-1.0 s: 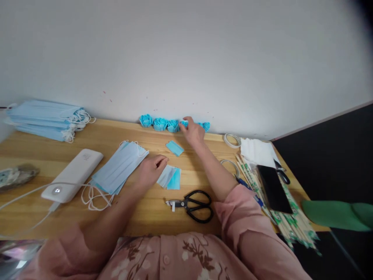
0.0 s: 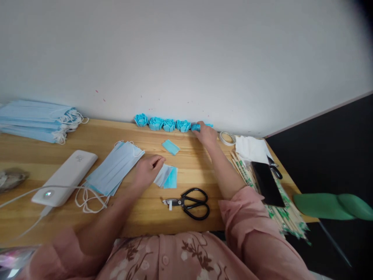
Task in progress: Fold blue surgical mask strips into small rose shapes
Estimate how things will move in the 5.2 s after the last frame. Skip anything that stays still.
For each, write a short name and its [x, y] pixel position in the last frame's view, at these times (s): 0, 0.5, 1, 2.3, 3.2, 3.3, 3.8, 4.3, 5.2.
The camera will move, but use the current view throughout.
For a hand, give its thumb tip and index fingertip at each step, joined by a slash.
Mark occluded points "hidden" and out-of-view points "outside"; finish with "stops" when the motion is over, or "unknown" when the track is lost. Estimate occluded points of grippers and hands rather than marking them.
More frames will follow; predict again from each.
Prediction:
small blue mask rosebud: [210, 126] [210, 126] [210, 126] [207, 126] [203, 124] stops
left hand: [162, 160]/[162, 165] [162, 160]/[162, 165] [163, 160]/[162, 166] [162, 160]/[161, 166] [162, 160]/[161, 166] [162, 160]/[161, 167] [162, 160]/[161, 167] [163, 160]/[161, 165] [177, 179]/[180, 176]
right hand: [194, 131]/[198, 124] [185, 132]/[192, 124] [218, 123]/[221, 120] [206, 125]/[207, 122] [198, 128]/[199, 121] [200, 126]/[200, 120] [193, 128]/[191, 127] [194, 155]/[195, 156] [196, 198]/[191, 185]

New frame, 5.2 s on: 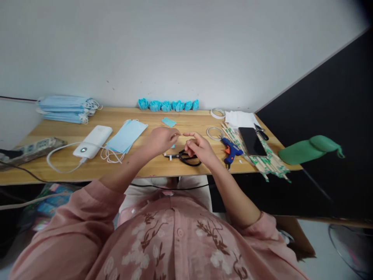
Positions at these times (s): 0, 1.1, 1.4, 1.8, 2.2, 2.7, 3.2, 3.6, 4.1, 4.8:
small blue mask strip: [169, 122] [170, 116] [171, 119] [171, 120] [172, 121] [171, 121] [171, 121] [172, 122] [175, 117] [179, 123]
left hand: [173, 133]/[177, 135] [173, 119]/[171, 125] [173, 116]/[172, 119] [173, 118]/[169, 121] [170, 118]/[165, 124] [168, 118]/[165, 121] [168, 117]/[165, 122] [167, 117]/[166, 122] [165, 115]/[165, 121] [164, 104]/[164, 110]
right hand: [187, 141]/[184, 136] [175, 116]/[177, 119] [175, 116]/[175, 115] [172, 117]/[174, 119] [176, 117]/[177, 121] [180, 113]/[175, 120] [176, 120]/[176, 124] [175, 120]/[176, 123] [180, 115]/[181, 119] [182, 119]/[182, 125]

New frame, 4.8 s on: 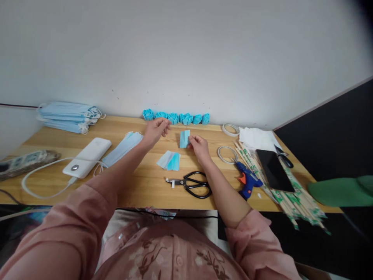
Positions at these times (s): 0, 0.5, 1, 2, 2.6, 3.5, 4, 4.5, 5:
blue mask rose on a stick: [186, 119] [186, 119] [184, 118] [184, 118] [188, 114] [187, 125] [181, 124] [185, 128] [184, 133]
left hand: [170, 119]/[169, 125] [170, 133]/[171, 136] [170, 133]/[172, 137] [170, 134]/[172, 137] [171, 133]/[172, 137] [171, 129]/[175, 135] [178, 135]/[175, 143] [180, 139]/[178, 147] [178, 140]/[176, 142]
right hand: [189, 136]/[188, 142] [196, 125]/[198, 117] [184, 121]/[187, 113] [184, 122]/[189, 112] [187, 116]/[192, 108] [186, 131]/[192, 109] [187, 138]/[196, 107] [183, 140]/[199, 107] [178, 146]/[201, 110]

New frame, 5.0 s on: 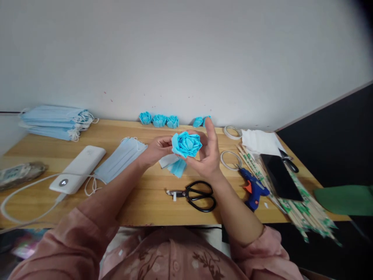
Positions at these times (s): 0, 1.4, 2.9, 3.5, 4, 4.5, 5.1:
blue mask rose on a stick: [186, 144] [181, 134] [182, 126] [187, 129] [183, 137] [181, 144] [183, 139]
left hand: [179, 150]/[178, 151] [176, 140]/[174, 147] [175, 140]/[176, 145] [177, 142]/[176, 148] [175, 142]/[175, 144] [180, 150]/[177, 150] [174, 141]/[175, 143]
right hand: [180, 159]/[206, 117] [180, 156]/[203, 114] [181, 149]/[200, 116] [189, 142]/[203, 117] [177, 152]/[194, 120] [174, 154]/[180, 131] [192, 143]/[192, 132]

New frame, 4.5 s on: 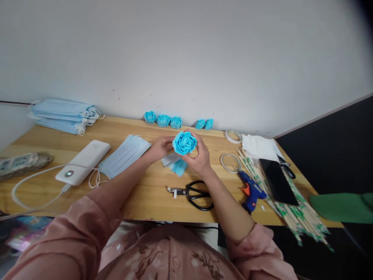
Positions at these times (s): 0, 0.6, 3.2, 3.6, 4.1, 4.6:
blue mask rose on a stick: [185, 143] [187, 139] [181, 143] [193, 137] [217, 126] [206, 113]
left hand: [184, 150]/[180, 149] [178, 141]/[178, 143] [179, 142]/[177, 147] [170, 135]/[175, 133] [157, 133]/[162, 131] [162, 140]/[166, 141]
right hand: [177, 152]/[185, 130] [196, 142]/[196, 132] [176, 153]/[189, 123] [185, 145]/[199, 124] [207, 131]/[233, 116] [199, 116]/[210, 107]

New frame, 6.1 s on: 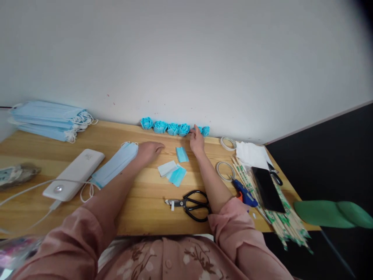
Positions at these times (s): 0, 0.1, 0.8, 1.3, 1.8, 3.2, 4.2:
blue mask rose on a stick: [173, 129] [173, 129] [173, 129] [173, 129] [172, 129] [189, 113] [175, 138]
left hand: [160, 147]/[164, 147] [160, 147]/[164, 147] [159, 148]/[164, 147] [159, 148]/[164, 148] [159, 148]/[164, 147] [160, 147]/[165, 148] [171, 147]/[166, 141]
right hand: [194, 134]/[194, 125] [194, 132]/[193, 124] [177, 131]/[174, 128] [183, 126]/[177, 123] [182, 129]/[176, 122] [190, 115]/[195, 105] [193, 125]/[188, 119]

